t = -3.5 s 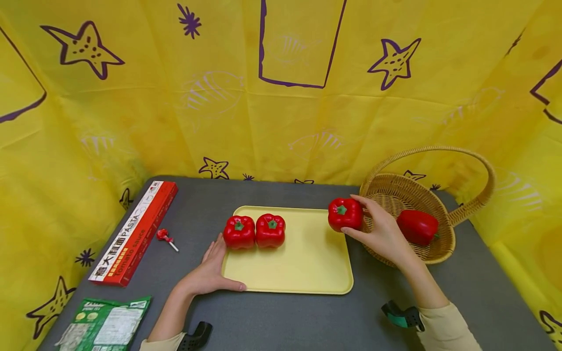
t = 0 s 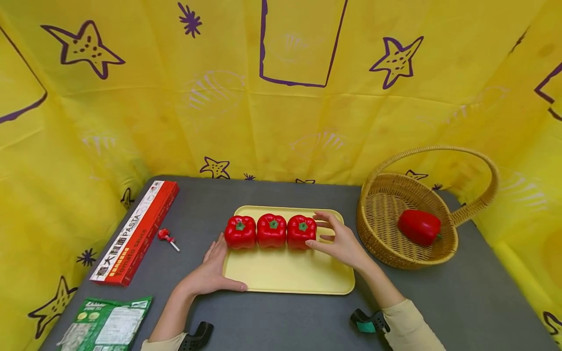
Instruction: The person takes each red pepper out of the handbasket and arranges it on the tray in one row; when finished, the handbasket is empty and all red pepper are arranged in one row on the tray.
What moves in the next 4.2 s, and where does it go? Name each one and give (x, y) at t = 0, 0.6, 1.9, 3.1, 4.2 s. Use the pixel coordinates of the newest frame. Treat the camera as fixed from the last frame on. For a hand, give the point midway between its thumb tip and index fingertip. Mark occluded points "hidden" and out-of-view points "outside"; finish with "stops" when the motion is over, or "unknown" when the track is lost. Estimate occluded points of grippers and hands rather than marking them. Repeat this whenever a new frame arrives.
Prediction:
right hand: (309, 229) (327, 221) (389, 215) (418, 222) (417, 225)

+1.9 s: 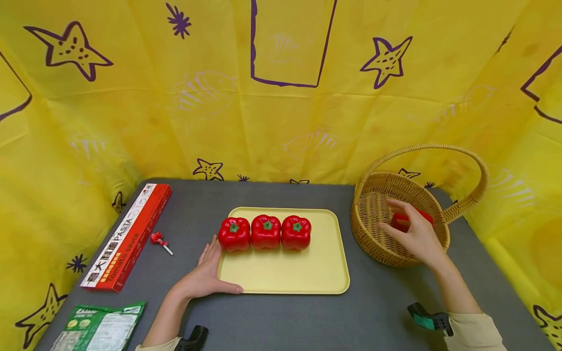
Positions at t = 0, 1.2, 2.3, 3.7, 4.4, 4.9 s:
red bell pepper: (412, 222) (410, 222) (406, 223) (385, 218) (372, 216) (354, 224)
right hand: (382, 214) (411, 220) (410, 223) (391, 217) (375, 215) (355, 224)

